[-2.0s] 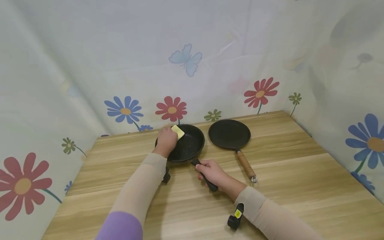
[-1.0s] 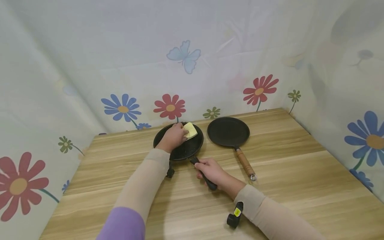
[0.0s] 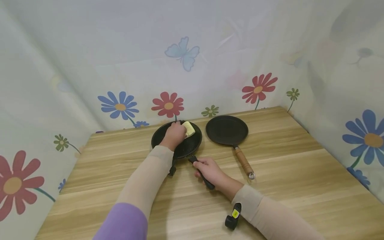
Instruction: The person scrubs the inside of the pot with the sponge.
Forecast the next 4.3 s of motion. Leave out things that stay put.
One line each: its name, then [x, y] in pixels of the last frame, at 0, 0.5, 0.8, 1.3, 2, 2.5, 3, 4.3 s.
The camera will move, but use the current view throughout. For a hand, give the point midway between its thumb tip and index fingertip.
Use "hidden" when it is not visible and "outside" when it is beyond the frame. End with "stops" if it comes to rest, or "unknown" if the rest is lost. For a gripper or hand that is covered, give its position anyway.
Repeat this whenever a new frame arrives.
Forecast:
yellow sponge: [188, 129] [180, 128] [177, 129] [174, 135] [173, 140] [176, 146] [178, 149] [188, 146]
left hand: [181, 136] [171, 131] [168, 132] [164, 137] [163, 144] [165, 149] [170, 153] [184, 149]

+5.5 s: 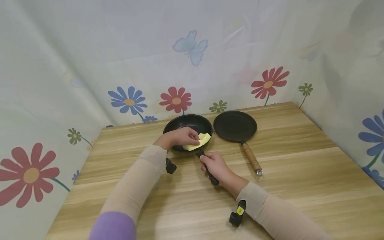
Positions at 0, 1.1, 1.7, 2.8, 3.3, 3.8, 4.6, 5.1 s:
yellow sponge: [200, 141] [182, 142] [178, 137] [180, 128] [183, 126] [189, 128] [198, 129] [202, 133]
left hand: [195, 143] [174, 145] [171, 139] [172, 130] [176, 128] [182, 130] [192, 132] [196, 135]

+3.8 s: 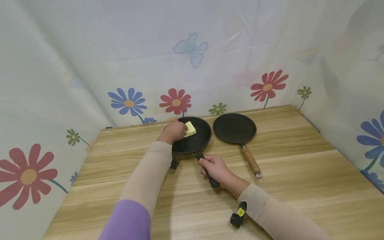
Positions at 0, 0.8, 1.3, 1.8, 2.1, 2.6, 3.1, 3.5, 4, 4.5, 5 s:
yellow sponge: [189, 129] [198, 131] [202, 134] [201, 140] [199, 143] [192, 144] [190, 144] [195, 143] [201, 138] [200, 133] [194, 130]
left hand: [182, 132] [192, 134] [196, 137] [195, 144] [192, 145] [185, 147] [183, 147] [188, 146] [195, 141] [195, 135] [188, 131]

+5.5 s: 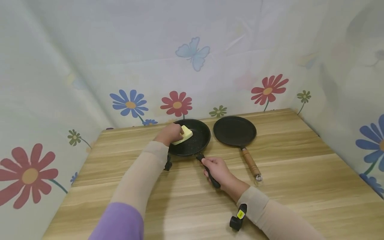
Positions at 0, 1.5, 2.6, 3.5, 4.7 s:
yellow sponge: [185, 133] [199, 142] [191, 145] [184, 136] [197, 131]
left hand: [179, 135] [194, 146] [180, 148] [176, 139] [193, 134]

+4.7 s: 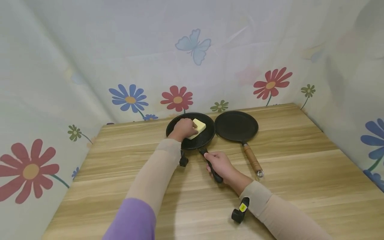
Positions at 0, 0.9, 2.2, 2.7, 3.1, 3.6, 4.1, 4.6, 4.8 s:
yellow sponge: [198, 127] [197, 139] [189, 126] [196, 128] [201, 135] [194, 138] [187, 131] [190, 125] [194, 121]
left hand: [193, 129] [189, 142] [182, 129] [190, 129] [194, 137] [188, 140] [181, 133] [183, 128] [187, 124]

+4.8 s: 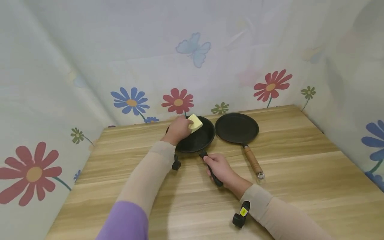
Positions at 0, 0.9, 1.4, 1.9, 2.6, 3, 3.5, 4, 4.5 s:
yellow sponge: [194, 123] [166, 110] [139, 121] [126, 132] [126, 143] [128, 144] [134, 144] [138, 143] [139, 143]
black frying pan with black handle: [191, 134] [200, 119] [226, 107] [256, 102] [281, 108] [285, 113] [285, 117] stops
left hand: [188, 126] [162, 115] [136, 124] [123, 134] [123, 144] [126, 146] [132, 145] [135, 145] [136, 143]
right hand: [200, 159] [209, 142] [236, 131] [264, 130] [288, 135] [292, 139] [293, 141] stops

